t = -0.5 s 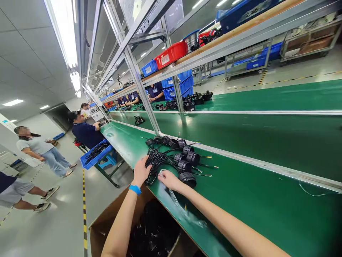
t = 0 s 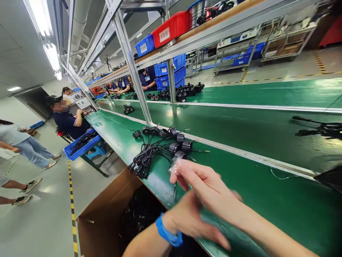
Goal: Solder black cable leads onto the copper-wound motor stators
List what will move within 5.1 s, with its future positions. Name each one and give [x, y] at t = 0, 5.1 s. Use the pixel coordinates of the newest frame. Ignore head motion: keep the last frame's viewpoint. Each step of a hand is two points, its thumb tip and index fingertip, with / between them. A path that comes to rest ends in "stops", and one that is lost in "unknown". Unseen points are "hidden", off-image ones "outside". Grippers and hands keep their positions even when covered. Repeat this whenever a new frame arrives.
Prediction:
clear plastic wrap: [175, 168] [214, 113]
left hand: [222, 223]/[208, 187] [188, 139]/[185, 129]

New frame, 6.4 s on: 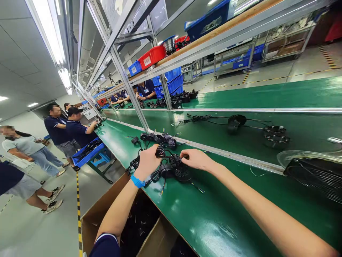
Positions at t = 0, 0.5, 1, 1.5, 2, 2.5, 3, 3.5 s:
black cable with round cap: [168, 152] [171, 148] [194, 192] [189, 199] [200, 213] stops
black cable with round cap: [166, 173] [166, 173] [166, 173] [166, 173] [166, 173] [171, 171] [184, 173] [205, 183]
left hand: [160, 153]/[160, 148] [161, 150]/[161, 145] [171, 206]/[170, 201] [176, 215]/[175, 210] [181, 206]/[175, 199] [154, 174]/[152, 176] [150, 170]/[148, 165] [151, 166]/[151, 163]
right hand: [182, 157]/[180, 158] [177, 147]/[180, 144] [213, 189]/[211, 181] [206, 192]/[193, 177] unknown

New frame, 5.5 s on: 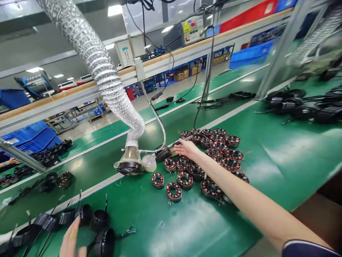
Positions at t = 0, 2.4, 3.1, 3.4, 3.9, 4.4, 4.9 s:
copper-wound motor stator: [174, 191] [174, 191] [152, 230] [153, 244] [158, 235] [157, 232] [157, 234]
soldering iron: [174, 149] [164, 233] [166, 222] [170, 237] [162, 232] [165, 228] [165, 231]
right hand: [176, 136]/[174, 140] [166, 231]/[149, 220] [159, 224]/[151, 210] [155, 239]/[152, 216] [150, 241]/[144, 220] [152, 240]/[147, 217] [153, 242]/[147, 219]

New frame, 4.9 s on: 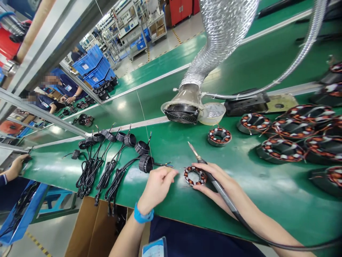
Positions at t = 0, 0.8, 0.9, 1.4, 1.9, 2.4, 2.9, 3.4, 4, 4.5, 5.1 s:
copper-wound motor stator: [195, 176] [194, 173] [195, 173] [186, 170] [183, 167] [180, 173] [180, 169] [181, 169] [181, 168] [184, 164] [185, 169]
soldering iron: [215, 183] [216, 182] [218, 182] [201, 176] [199, 173] [195, 172] [195, 174] [196, 176] [190, 171] [197, 170] [232, 181]
black cable with round cap: [137, 167] [135, 168] [135, 166] [132, 176] [130, 176] [128, 181] [129, 179] [130, 178] [136, 177] [135, 174] [133, 176]
left hand: [180, 173]/[182, 181] [165, 168]/[166, 170] [165, 165]/[166, 169] [172, 170]/[174, 175] [171, 177]/[171, 171] [167, 178]/[168, 176] [172, 175]/[170, 171] [171, 172]/[170, 165] [175, 170]/[173, 173] [175, 164]/[173, 168] [169, 165]/[170, 169]
right hand: [194, 183]/[193, 165] [194, 179]/[194, 163] [194, 178]/[195, 162] [181, 171]/[179, 156] [175, 170]/[179, 154] [173, 172]/[174, 155] [173, 170]/[175, 157] [173, 169]/[176, 156] [178, 164]/[173, 155] [181, 162]/[179, 153] [206, 169]/[197, 172]

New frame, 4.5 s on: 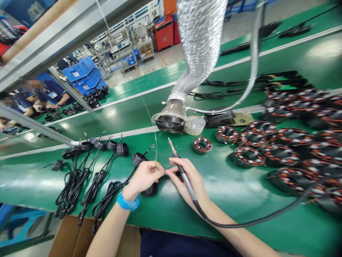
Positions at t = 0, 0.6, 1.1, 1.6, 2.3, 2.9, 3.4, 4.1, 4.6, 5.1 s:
soldering iron: [185, 176] [214, 186] [209, 184] [211, 186] [199, 184] [182, 183] [186, 181] [193, 183] [216, 200] [219, 198]
right hand: [171, 170]/[169, 161] [193, 176]/[185, 179] [186, 175]/[180, 179] [189, 176]/[182, 179] [179, 173]/[173, 170] [169, 173]/[161, 167] [171, 176]/[166, 165] [175, 173]/[173, 164] [193, 186]/[185, 188] [195, 184]/[187, 187]

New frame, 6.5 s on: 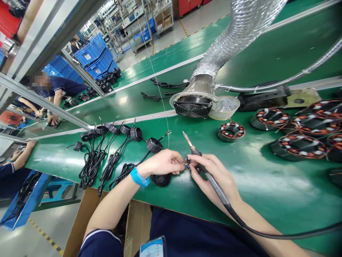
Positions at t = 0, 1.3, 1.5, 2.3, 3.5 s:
soldering iron: [209, 177] [254, 208] [253, 210] [253, 207] [255, 209]
right hand: [194, 164]/[187, 156] [223, 183]/[215, 182] [225, 185]/[214, 187] [227, 184]/[217, 184] [227, 186]/[217, 184]

